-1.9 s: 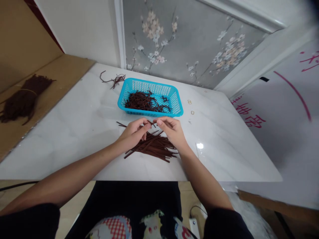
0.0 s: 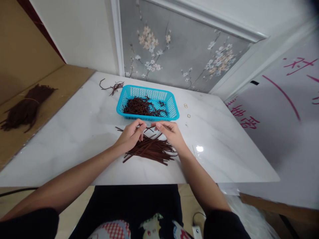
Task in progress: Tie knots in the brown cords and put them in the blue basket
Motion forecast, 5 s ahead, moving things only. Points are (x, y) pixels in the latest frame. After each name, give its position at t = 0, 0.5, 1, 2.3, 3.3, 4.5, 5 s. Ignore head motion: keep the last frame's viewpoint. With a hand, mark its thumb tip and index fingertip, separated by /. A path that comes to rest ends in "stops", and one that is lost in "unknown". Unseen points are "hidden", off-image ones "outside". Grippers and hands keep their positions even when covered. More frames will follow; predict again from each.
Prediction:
brown cord: (149, 128) (147, 120) (145, 92) hidden hidden hidden hidden
brown cord: hidden hidden (151, 131) (172, 88) (168, 80) (173, 76) (179, 80)
left hand: (146, 124)/(145, 129) (148, 115)/(146, 119) (148, 89)/(145, 94) (164, 91)/(162, 97) (164, 79)/(167, 86) (165, 63)/(163, 77) (173, 87)/(169, 80)
right hand: (156, 124)/(152, 125) (152, 140)/(150, 141) (154, 130)/(152, 132) (187, 90)/(180, 88) (179, 83)/(174, 91) (188, 76)/(180, 82) (190, 76)/(182, 86)

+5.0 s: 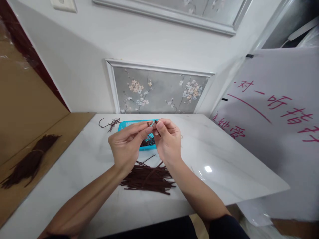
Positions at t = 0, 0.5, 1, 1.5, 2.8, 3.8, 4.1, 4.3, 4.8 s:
brown cord: (154, 123) (154, 125) (149, 122) (151, 124) (150, 125) (155, 128) (156, 129) (157, 131) (154, 131)
left hand: (151, 128)/(147, 125) (152, 128)/(153, 125) (150, 124)/(147, 121) (151, 124)/(149, 120) (148, 127)/(148, 126) (154, 129)/(153, 129) (154, 131)/(153, 130) (155, 133)/(154, 134) (153, 127)/(153, 136)
right hand: (157, 122)/(158, 125) (156, 123)/(155, 124) (150, 126)/(150, 121) (154, 122)/(150, 123) (152, 122)/(151, 125) (157, 127)/(158, 124) (157, 129)/(159, 128) (158, 130)/(159, 129) (156, 131)/(156, 129)

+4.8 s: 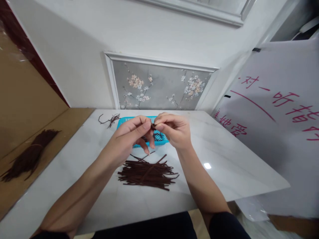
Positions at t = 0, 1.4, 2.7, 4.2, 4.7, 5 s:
brown cord: (153, 126) (149, 122) (151, 120) (148, 117) stops
left hand: (152, 122)/(152, 132) (145, 126)/(151, 126) (149, 122)/(150, 122) (148, 121)/(145, 122) (145, 116)/(143, 122) (142, 114)/(143, 120)
right hand: (155, 126)/(156, 125) (151, 121)/(151, 121) (153, 119)/(155, 117) (153, 117)/(153, 119) (152, 116)/(152, 118) (151, 116)/(150, 118)

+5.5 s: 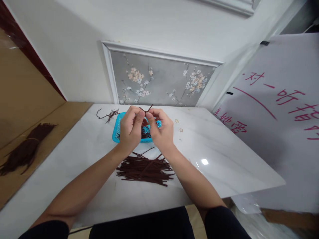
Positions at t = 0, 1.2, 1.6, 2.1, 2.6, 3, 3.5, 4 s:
left hand: (144, 113)/(144, 120) (140, 111)/(139, 117) (141, 113)/(142, 119) (141, 112)/(143, 118) (145, 115)/(144, 121) (144, 114)/(143, 120) (146, 113)/(143, 118) (135, 108)/(132, 115)
right hand: (147, 114)/(146, 115) (144, 114)/(142, 114) (147, 113)/(145, 114) (149, 112)/(147, 113) (148, 112)/(147, 114) (148, 112)/(145, 114) (152, 109)/(150, 112) (161, 117)/(159, 118)

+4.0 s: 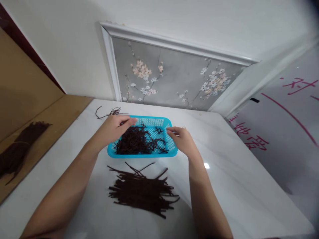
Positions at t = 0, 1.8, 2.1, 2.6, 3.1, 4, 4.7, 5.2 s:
brown cord: hidden hidden (137, 146) (140, 140) (144, 140) (145, 147) (136, 145) (148, 144)
left hand: (136, 121)/(132, 127) (137, 142)/(132, 149) (137, 146)/(130, 151) (142, 149)/(141, 147) (144, 144)/(140, 146) (140, 149)/(139, 149) (119, 119)/(119, 125) (127, 135)/(133, 116)

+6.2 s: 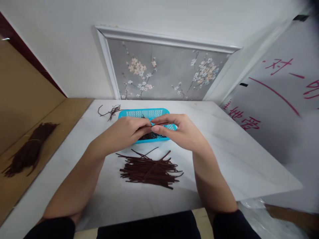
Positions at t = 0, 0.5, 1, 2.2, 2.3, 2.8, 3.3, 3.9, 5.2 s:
brown cord: (152, 124) (149, 118) (153, 111) (152, 113) (152, 113) (151, 111) (150, 114) stops
left hand: (151, 127)/(149, 134) (142, 115)/(141, 124) (141, 102)/(145, 110) (148, 117)/(152, 114) (147, 118)/(152, 115) (149, 119)/(146, 113) (146, 112)/(142, 107) (146, 113)/(143, 110) (148, 115)/(146, 112)
right hand: (155, 127)/(151, 122) (159, 119)/(160, 124) (164, 112)/(162, 113) (154, 116)/(155, 111) (154, 117)/(154, 112) (150, 122)/(151, 116) (190, 95)/(173, 113) (153, 125)/(153, 127) (155, 120)/(153, 123)

